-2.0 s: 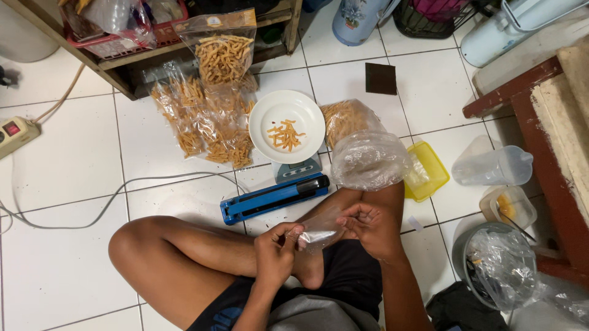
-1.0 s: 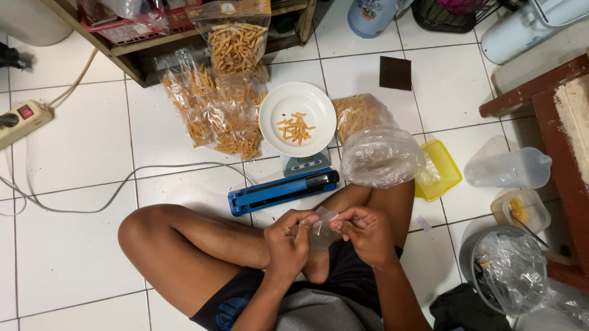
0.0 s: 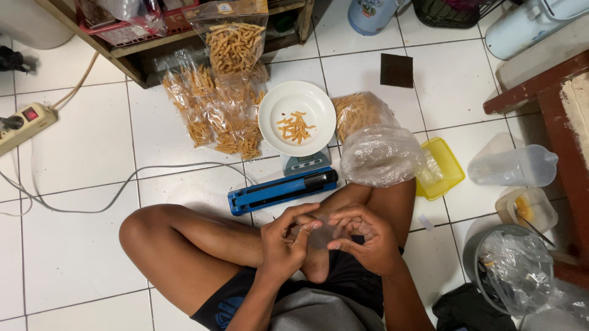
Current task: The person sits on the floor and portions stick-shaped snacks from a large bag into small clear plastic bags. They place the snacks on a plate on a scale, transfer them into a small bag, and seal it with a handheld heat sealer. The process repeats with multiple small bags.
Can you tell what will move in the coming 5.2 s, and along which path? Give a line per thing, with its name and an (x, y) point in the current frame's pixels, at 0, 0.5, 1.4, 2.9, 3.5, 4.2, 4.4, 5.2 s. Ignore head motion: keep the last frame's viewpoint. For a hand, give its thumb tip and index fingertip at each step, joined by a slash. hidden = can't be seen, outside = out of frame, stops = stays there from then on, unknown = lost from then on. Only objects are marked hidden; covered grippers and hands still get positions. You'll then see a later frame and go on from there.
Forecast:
small clear plastic bag: (319, 232) (335, 227) (327, 213) (340, 215) (329, 216) (325, 226) (323, 226) (319, 241)
left hand: (315, 220)/(316, 206) (330, 222)/(322, 210) (335, 227)/(322, 207) (328, 236)/(322, 240) (319, 238)/(321, 248) (308, 218)/(304, 220) (304, 218)/(303, 219) (304, 249)/(311, 210)
right hand: (327, 247)/(334, 218) (338, 218)/(341, 220) (341, 218)/(340, 221) (349, 220)/(353, 216) (340, 214)/(341, 206) (338, 219)/(339, 212) (345, 218)/(345, 215) (339, 242)/(339, 235)

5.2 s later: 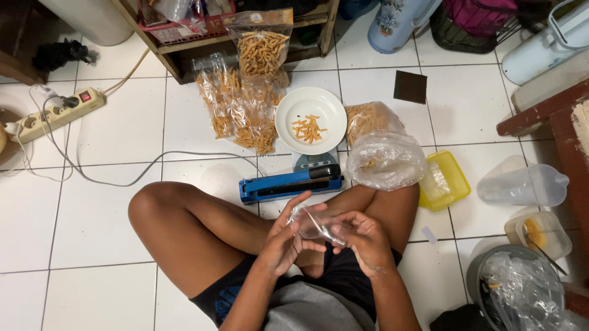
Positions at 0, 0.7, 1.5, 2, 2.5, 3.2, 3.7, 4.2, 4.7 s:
small clear plastic bag: (315, 223) (254, 177) (234, 148) (238, 147) (233, 154) (236, 157) stops
pinch of orange snack sticks: hidden hidden hidden hidden hidden (371, 177) (326, 132) hidden hidden
left hand: (298, 222)/(310, 193) (230, 159)/(247, 166) (209, 137)/(225, 136) (212, 138)/(227, 136) (209, 144)/(224, 142) stops
right hand: (334, 229)/(336, 224) (349, 149)/(348, 145) (376, 165)/(380, 171) (376, 163)/(378, 167) (376, 157)/(374, 163) (373, 180)/(379, 176) (334, 131)/(337, 125) (374, 171)/(376, 173) (360, 153)/(361, 155)

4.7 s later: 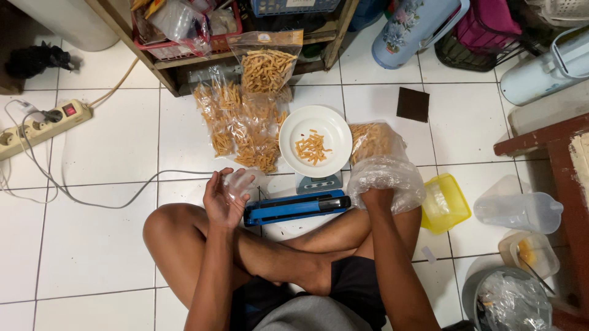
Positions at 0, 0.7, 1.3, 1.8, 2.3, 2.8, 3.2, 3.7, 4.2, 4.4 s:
orange snack stick: hidden hidden hidden hidden hidden (368, 180) (323, 129) stops
left hand: (215, 173)/(231, 171) (216, 172)/(231, 170) (214, 174)/(230, 171) (216, 172)/(232, 170) (216, 173)/(232, 170) (218, 173)/(235, 169) (225, 172)/(238, 173) stops
right hand: (364, 175)/(364, 176) (372, 210)/(376, 212) (355, 162)/(349, 164) (380, 190)/(382, 194) (370, 187)/(372, 194) (363, 189)/(366, 183) (375, 177)/(364, 178) (325, 154)/(321, 139) (318, 150)/(318, 146) (326, 144)/(327, 140)

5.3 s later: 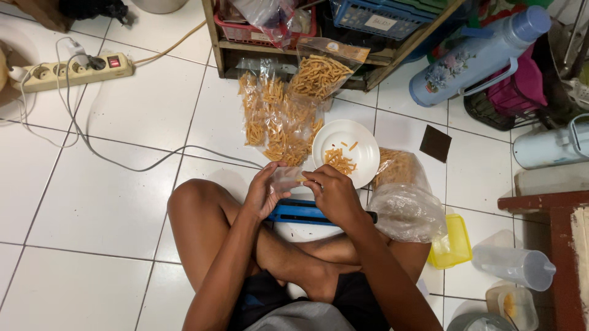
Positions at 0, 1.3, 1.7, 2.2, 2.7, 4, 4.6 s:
pinch of orange snack sticks: hidden (348, 168) (314, 179) (292, 185) hidden hidden hidden
right hand: (306, 181)/(302, 175) (350, 170)/(351, 168) (323, 187)/(323, 180) (303, 187)/(303, 185) (360, 160)/(356, 155) (344, 171)/(347, 168) (344, 164)/(345, 159)

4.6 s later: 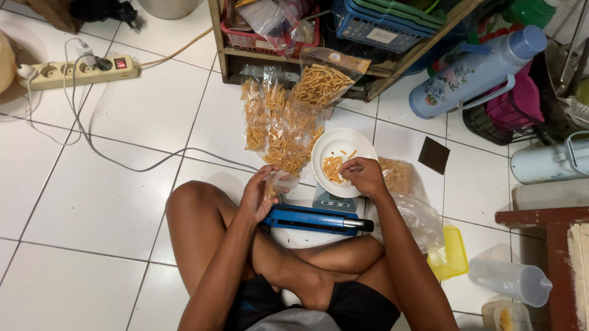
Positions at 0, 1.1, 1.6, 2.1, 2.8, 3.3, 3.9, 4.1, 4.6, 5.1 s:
small clear plastic bag: (279, 184) (282, 187) (278, 182) (277, 181) (284, 187) (283, 188) (286, 184) (287, 186) (291, 190) (288, 183)
pinch of orange snack sticks: hidden hidden hidden (342, 178) (296, 184) hidden hidden hidden hidden hidden
left hand: (270, 168)/(277, 169) (277, 172)/(286, 172) (271, 173)/(278, 171) (269, 170)/(276, 169) (279, 175)/(283, 174) (281, 176)/(287, 175) (281, 172)/(284, 170) (281, 172)/(287, 172) (269, 166)/(288, 169) (272, 168)/(285, 169)
right hand: (342, 171)/(343, 166) (305, 184)/(296, 175) (354, 179)/(355, 170) (343, 178)/(347, 178) (301, 186)/(298, 182) (299, 183)/(293, 179) (328, 185)/(329, 175) (302, 192)/(301, 180) (305, 198)/(303, 197) (353, 153)/(350, 148)

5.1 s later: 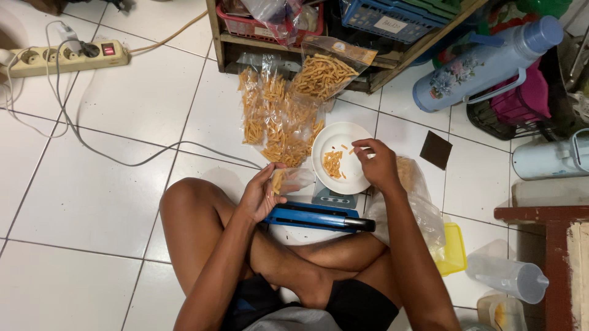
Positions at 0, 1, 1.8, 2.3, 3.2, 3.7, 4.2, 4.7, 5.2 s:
pinch of orange snack sticks: hidden (342, 164) (332, 161) (348, 161) (308, 171) (311, 177) (310, 173) (312, 175) hidden
right hand: (357, 150)/(354, 145) (344, 167)/(344, 163) (333, 167)/(332, 162) (347, 165)/(346, 158) (312, 175)/(314, 166) (311, 185)/(310, 175) (308, 180)/(305, 168) (316, 179)/(310, 172) (300, 186)/(303, 178)

